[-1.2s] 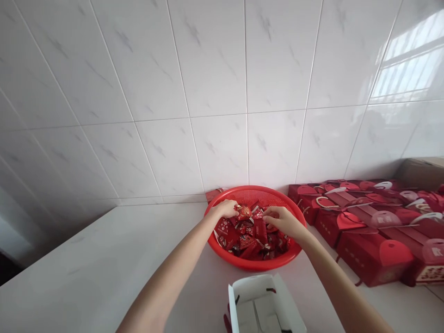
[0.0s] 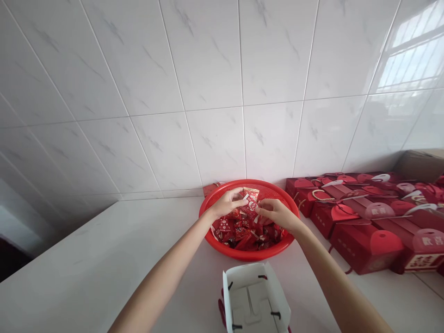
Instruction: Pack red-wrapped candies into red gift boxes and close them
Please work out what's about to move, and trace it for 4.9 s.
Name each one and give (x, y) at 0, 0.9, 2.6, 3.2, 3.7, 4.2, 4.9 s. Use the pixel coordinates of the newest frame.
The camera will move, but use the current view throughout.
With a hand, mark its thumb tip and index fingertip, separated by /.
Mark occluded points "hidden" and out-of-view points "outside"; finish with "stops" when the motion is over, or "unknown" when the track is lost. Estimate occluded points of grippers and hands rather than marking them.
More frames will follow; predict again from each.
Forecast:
handful of red-wrapped candies: (250, 198) (245, 196) hidden (270, 195) (271, 191) (269, 192) (268, 193)
left hand: (248, 201)/(250, 190) (243, 191)/(238, 200) (243, 208)/(241, 206) (249, 194)/(246, 197) (252, 185)/(264, 181) (245, 211)/(243, 209) unknown

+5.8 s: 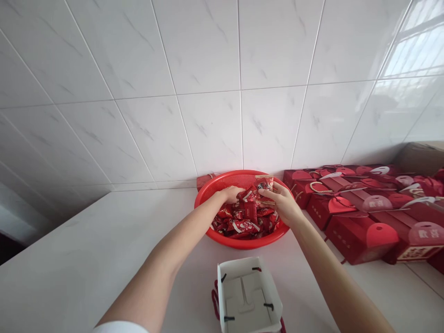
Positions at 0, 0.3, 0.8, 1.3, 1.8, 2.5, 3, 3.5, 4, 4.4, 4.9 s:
red gift box with gold emblem and cord handles: (248, 296) (248, 296) (248, 296) (248, 296) (248, 296) (248, 296) (247, 306) (247, 317) (243, 300) (246, 292) (246, 296)
handful of red-wrapped candies: (264, 186) (264, 186) (263, 187) (253, 198) (248, 234) (247, 258) (234, 301) hidden hidden hidden hidden
left hand: (240, 204)/(247, 199) (241, 204)/(242, 201) (230, 198)/(235, 198) (232, 198)/(238, 191) (229, 211)/(233, 206) (229, 254)/(228, 260) (209, 287)/(222, 285) outside/(241, 311) (236, 313)/(244, 256) (240, 302)/(242, 270) (241, 298)/(234, 302)
right hand: (258, 190)/(259, 185) (258, 190)/(259, 186) (257, 190)/(255, 188) (246, 203)/(245, 194) (253, 266)/(248, 244) (239, 289)/(243, 269) (246, 272)/(242, 267) outside/(239, 320) (270, 328)/(265, 308) (273, 304)/(268, 286) (273, 311)/(280, 309)

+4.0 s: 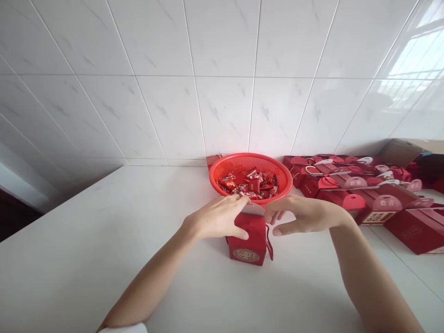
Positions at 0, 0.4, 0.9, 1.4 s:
red gift box with gold emblem and cord handles: (248, 239) (249, 235) (250, 237) (267, 243)
left hand: (247, 236)/(252, 208) (250, 231)/(249, 218) (251, 229)/(245, 233) (275, 245)/(269, 221)
right hand: (273, 234)/(269, 229) (271, 237)/(267, 231) (272, 235)/(276, 237) (293, 217)/(287, 209)

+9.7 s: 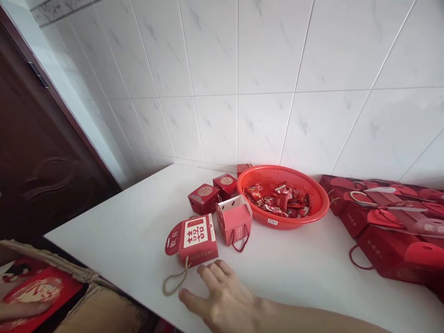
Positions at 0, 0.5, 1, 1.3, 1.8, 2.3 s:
red gift box with white label and tan rope: (196, 240) (194, 225) (197, 207) stops
open pinkish-red gift box with red cord: (234, 220) (234, 220) (234, 210) (231, 212) (231, 212) (225, 194)
small red cube box with gold medallion: hidden hidden hidden (220, 165) (222, 180) (222, 180)
red gift box with round gold medallion and red cords: hidden hidden hidden (175, 205) (139, 251) (165, 237)
right hand: (197, 307)/(177, 292) (199, 233)/(196, 213) (197, 225)/(195, 219) (202, 260)/(201, 255) (225, 259)/(221, 254) (225, 228)/(219, 217)

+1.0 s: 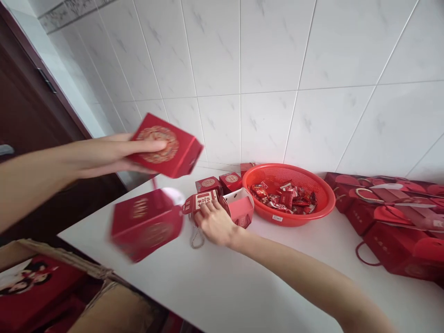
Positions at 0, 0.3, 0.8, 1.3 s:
open pinkish-red gift box with red cord: (239, 207) (237, 209) (237, 209) (230, 192)
small red cube box with gold medallion: hidden (225, 163) (227, 178) (227, 178)
red gift box with round gold medallion and red cords: hidden (183, 203) (149, 247) (174, 234)
right hand: (204, 223)/(201, 217) (209, 255)/(208, 251) (231, 255)/(228, 250) (230, 225)/(225, 215)

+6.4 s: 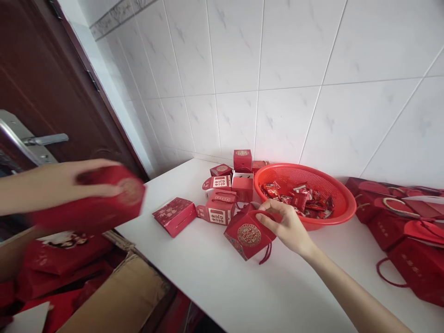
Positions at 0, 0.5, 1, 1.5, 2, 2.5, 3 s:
red gift box with round gold medallion and red cords: (249, 233) (269, 238) (271, 241) (264, 241) (280, 239) (282, 242) (281, 253)
right hand: (257, 213)/(259, 216) (275, 213)/(277, 217) (274, 221)/(270, 226) (258, 241)/(256, 250) (268, 268)/(264, 251) (303, 255)/(305, 239) (302, 276)/(303, 250)

